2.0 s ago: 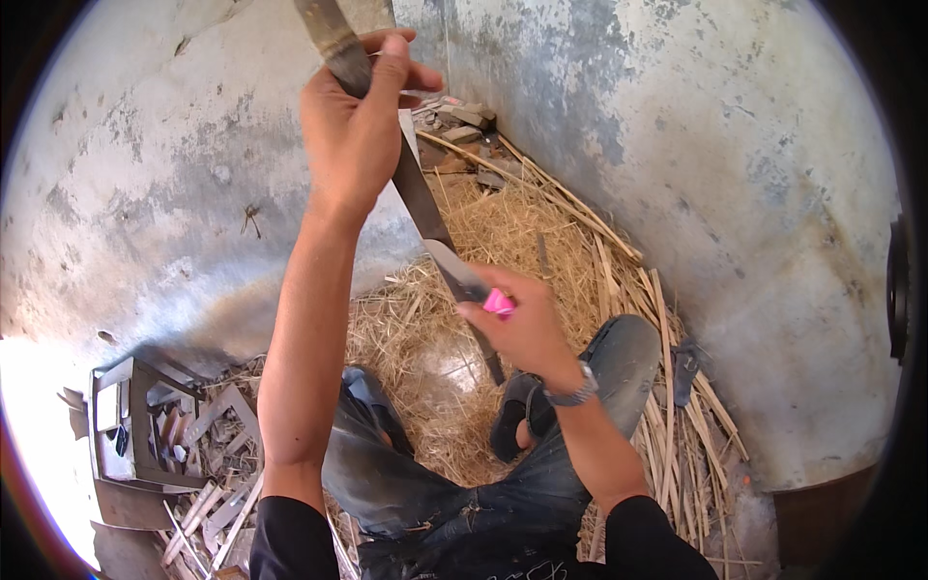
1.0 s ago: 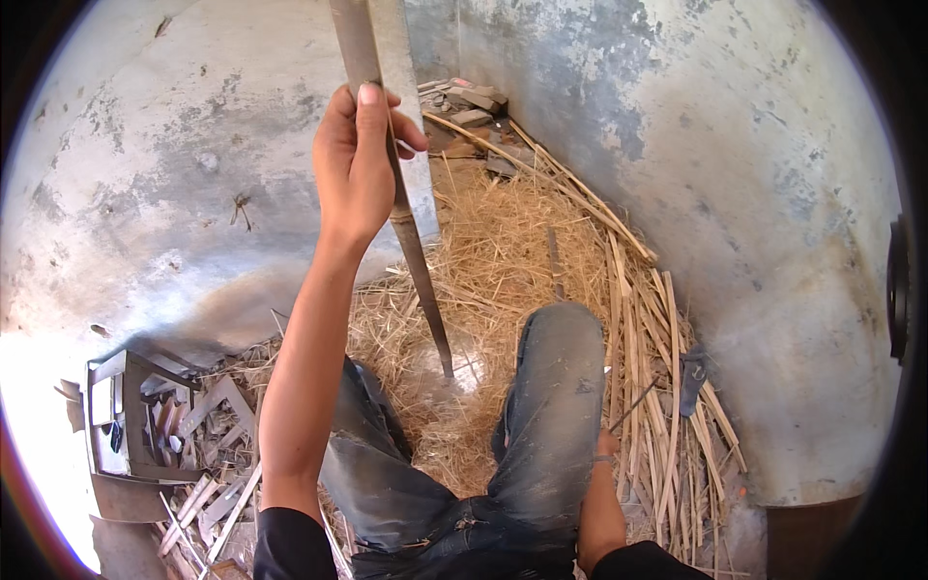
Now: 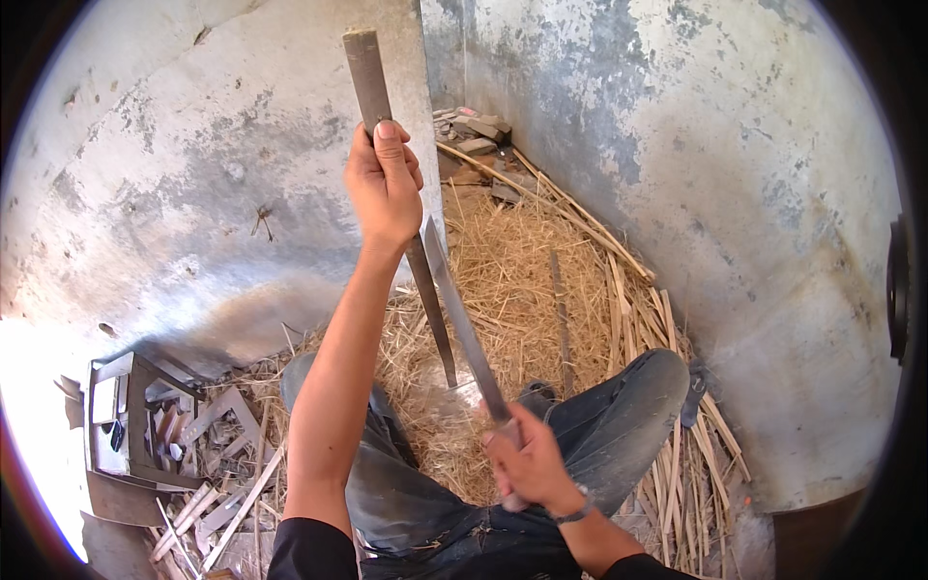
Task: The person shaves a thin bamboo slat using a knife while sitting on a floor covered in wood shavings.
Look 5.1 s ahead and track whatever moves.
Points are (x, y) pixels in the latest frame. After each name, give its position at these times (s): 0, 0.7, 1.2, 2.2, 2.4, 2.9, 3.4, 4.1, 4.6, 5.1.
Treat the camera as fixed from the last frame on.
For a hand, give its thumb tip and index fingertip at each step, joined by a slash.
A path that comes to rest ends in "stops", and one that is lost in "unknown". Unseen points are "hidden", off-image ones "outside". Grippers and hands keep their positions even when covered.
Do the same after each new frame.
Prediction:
bamboo slat: (415, 254) (428, 266) (400, 259) (391, 231) (389, 229) (379, 229) (376, 228) (382, 214) (378, 224) (386, 216)
machete with wooden handle: (476, 355) (623, 285) (482, 340) (602, 249) (465, 374) (494, 266) (458, 377) (468, 307) (461, 366) (470, 369)
left hand: (384, 122)/(407, 143) (413, 122)/(424, 145) (370, 122)/(392, 148) (352, 106)/(372, 132) (339, 109)/(362, 133) (335, 109)/(355, 135) (326, 112)/(349, 137) (338, 100)/(357, 123) (330, 110)/(351, 133) (332, 99)/(352, 123)
right hand: (493, 429)/(492, 404) (570, 410)/(565, 371) (513, 425)/(506, 411) (540, 353)/(543, 320) (472, 413)/(480, 402) (463, 368)/(477, 344) (465, 406)/(465, 410) (474, 351)/(480, 340) (469, 391)/(470, 397) (470, 396)/(478, 391)

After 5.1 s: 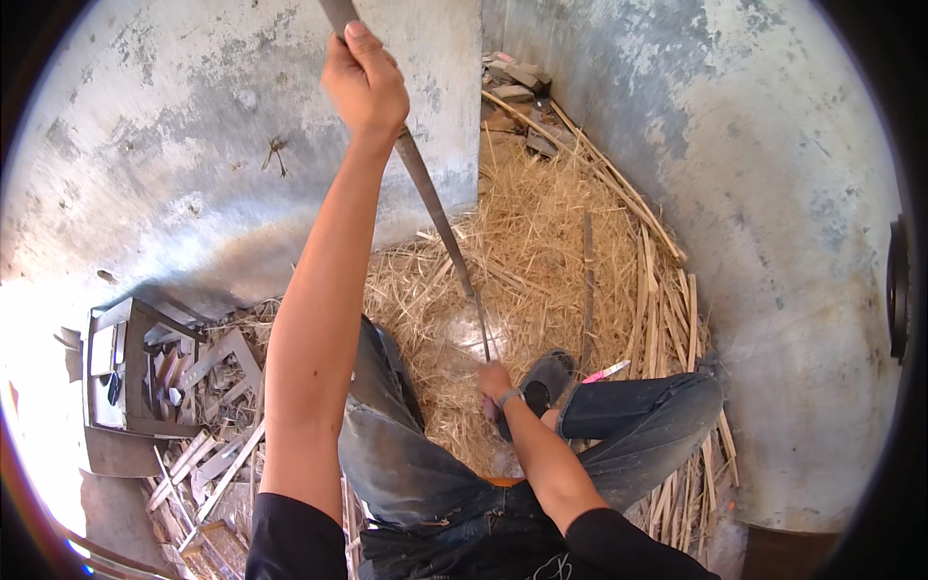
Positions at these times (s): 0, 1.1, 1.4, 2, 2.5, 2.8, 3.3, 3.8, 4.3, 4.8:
bamboo slat: (415, 162) (429, 168) (430, 171) (425, 175) (411, 172) (417, 177) (422, 160) (433, 166) (423, 164) (424, 149)
machete with wooden handle: (483, 331) (570, 262) (495, 305) (497, 319) (529, 266) (471, 352) (517, 266) (681, 222) (587, 239) (553, 280)
left hand: (358, 19)/(379, 49) (401, 24)/(420, 63) (399, 33)/(426, 77) (376, 31)/(406, 83) (361, 28)/(384, 82) (382, 27)/(407, 87) (377, 22)/(403, 75) (385, 20)/(411, 75) (354, 32)/(388, 83) (372, 14)/(390, 65)
right hand: (480, 359)/(488, 353) (566, 352)/(533, 348) (530, 378)/(508, 371) (516, 379)/(507, 387) (556, 352)/(522, 392) (506, 389)/(495, 416) (523, 343)/(502, 377) (585, 346)/(527, 364) (557, 347)/(520, 367) (562, 319)/(540, 352)

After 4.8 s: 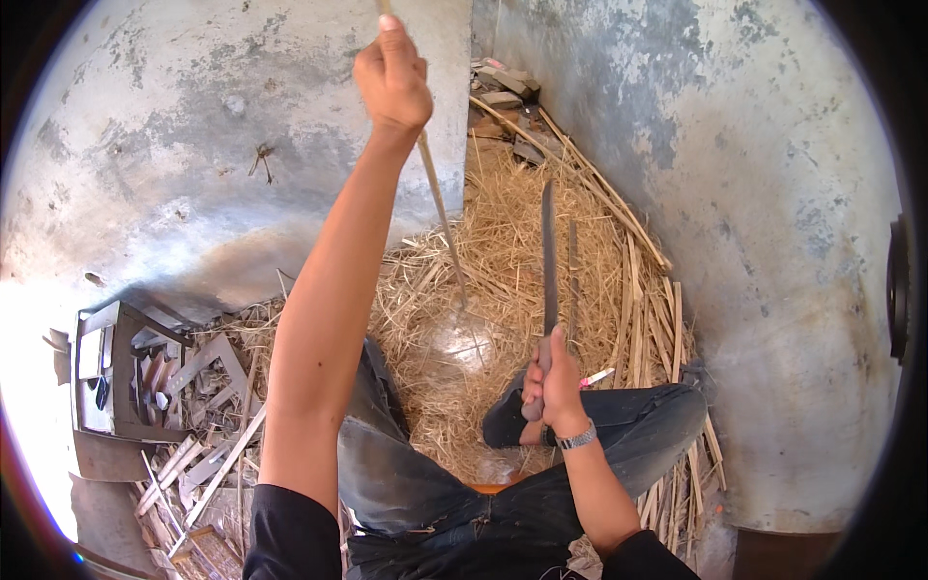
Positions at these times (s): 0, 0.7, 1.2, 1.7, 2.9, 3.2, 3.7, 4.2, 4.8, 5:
bamboo slat: (426, 157) (458, 141) (457, 146) (475, 153) (429, 139) (406, 144) (387, 154) (409, 154) (403, 148) (398, 151)
machete with wooden handle: (550, 290) (605, 214) (544, 261) (510, 328) (487, 321) (519, 249) (508, 240) (511, 258) (501, 301) (472, 318)
left hand: (380, 16)/(396, 69) (421, 4)/(430, 55) (424, 3)/(440, 52) (452, 1)/(465, 50) (367, 8)/(384, 49) (330, 6)/(349, 51) (321, 14)/(345, 56) (371, 4)/(389, 54) (341, 7)/(358, 58) (332, 17)/(350, 66)
right hand: (557, 330)/(534, 362) (568, 296)/(537, 324) (545, 318)/(530, 354) (520, 356)/(508, 385) (491, 342)/(482, 369) (520, 300)/(500, 331) (499, 311)/(474, 341) (496, 320)/(482, 350) (494, 344)/(483, 366) (485, 344)/(476, 374)

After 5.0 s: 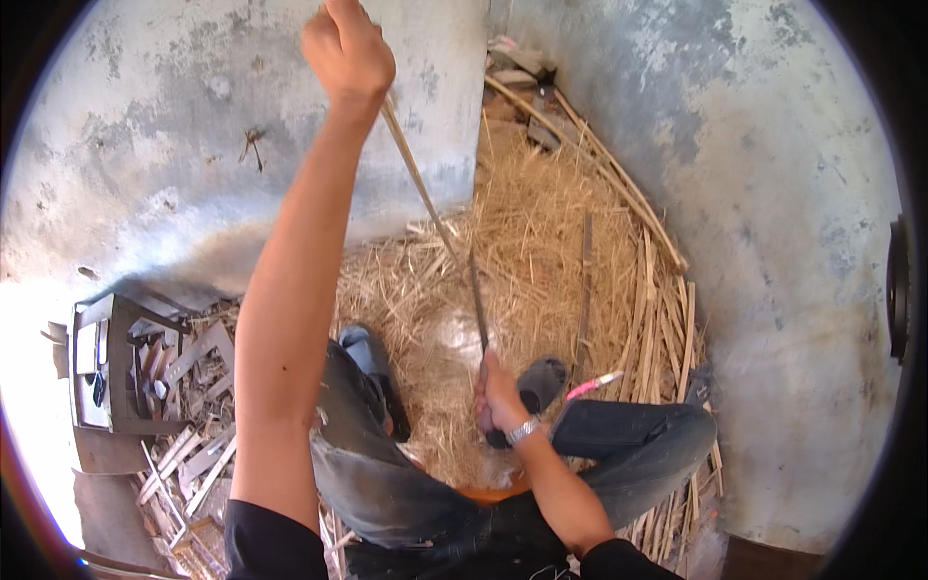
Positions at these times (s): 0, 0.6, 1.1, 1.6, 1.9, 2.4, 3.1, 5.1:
bamboo slat: (400, 142) (389, 146) (396, 147) (398, 147) (368, 135) (267, 247) (283, 374) (444, 340)
machete with wooden handle: (480, 319) (486, 312) (514, 258) (497, 256) (465, 321) (551, 315) (636, 318) (654, 405)
left hand: outside/(343, 40) outside/(334, 49) outside/(364, 37) outside/(356, 29) outside/(308, 44) (76, 223)/(121, 221) (108, 525)/(124, 510) (323, 440)/(307, 422)
right hand: (492, 347)/(482, 378) (491, 344)/(485, 377) (488, 338)/(472, 358) (487, 316)/(478, 347) (469, 343)/(469, 372) (560, 349)/(559, 374) (644, 449)/(621, 457) unknown

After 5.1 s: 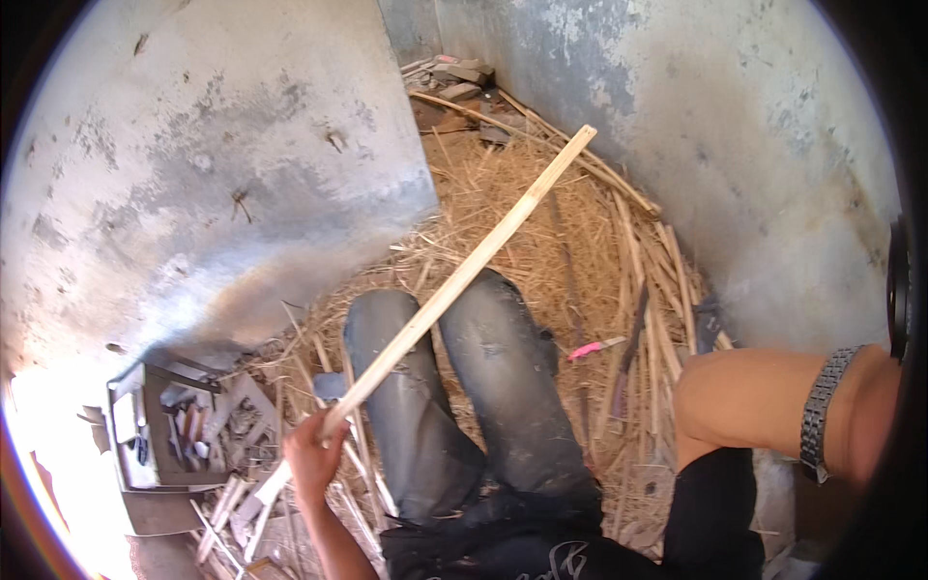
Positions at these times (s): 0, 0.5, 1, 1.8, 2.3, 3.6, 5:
bamboo slat: (435, 307) (461, 266) (461, 278) (486, 277) (509, 274) (495, 310) (520, 328)
small knife with pink handle: (594, 347) (608, 333) (617, 352) (520, 323) (524, 274) (498, 361) hidden
left hand: (350, 417)/(334, 405) (354, 431)/(347, 435) (400, 407)/(388, 412) (446, 389)/(459, 400) (484, 373)/(478, 389) (451, 452)/(450, 464) (429, 505)/(430, 510)

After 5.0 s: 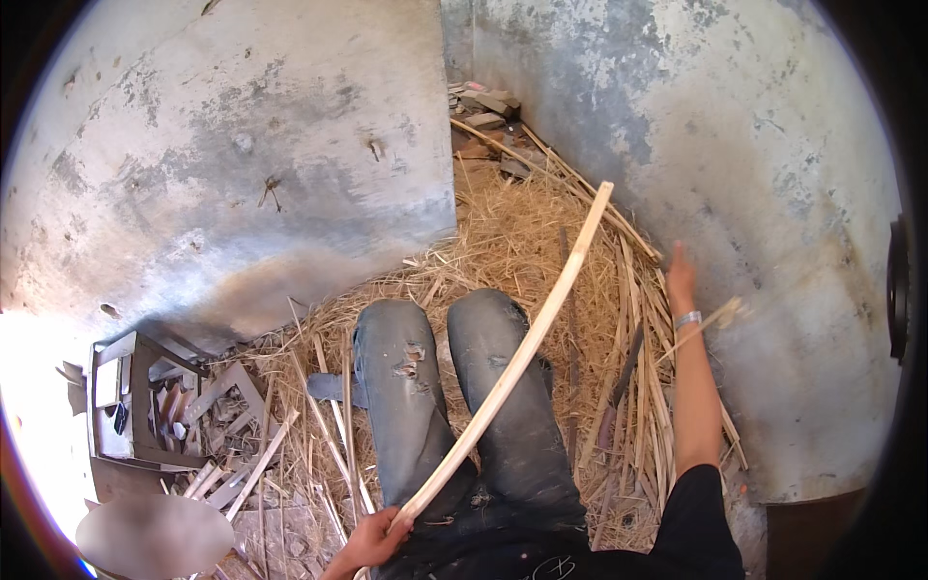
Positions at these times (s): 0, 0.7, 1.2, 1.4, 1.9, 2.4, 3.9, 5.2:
bamboo slat: (519, 362) (519, 346) (529, 355) (529, 357) (522, 351) (524, 360) (523, 340) (520, 332)
small knife with pink handle: hidden (548, 317) (665, 261) (595, 294) (586, 293) (541, 347) (590, 265) (561, 290)
left hand: (410, 520)/(409, 526) (426, 499)/(415, 511) (413, 516)/(403, 523) (418, 503)/(414, 521) (411, 498)/(405, 522) (421, 509)/(415, 525) (412, 506)/(403, 506) (412, 495)/(396, 498)
right hand: (684, 243)/(677, 272) (551, 327)/(572, 343) (657, 250)/(658, 285) (598, 294)/(613, 327) (573, 310)/(597, 332) (554, 338)/(583, 352) (567, 297)/(592, 301) (563, 295)/(588, 309)

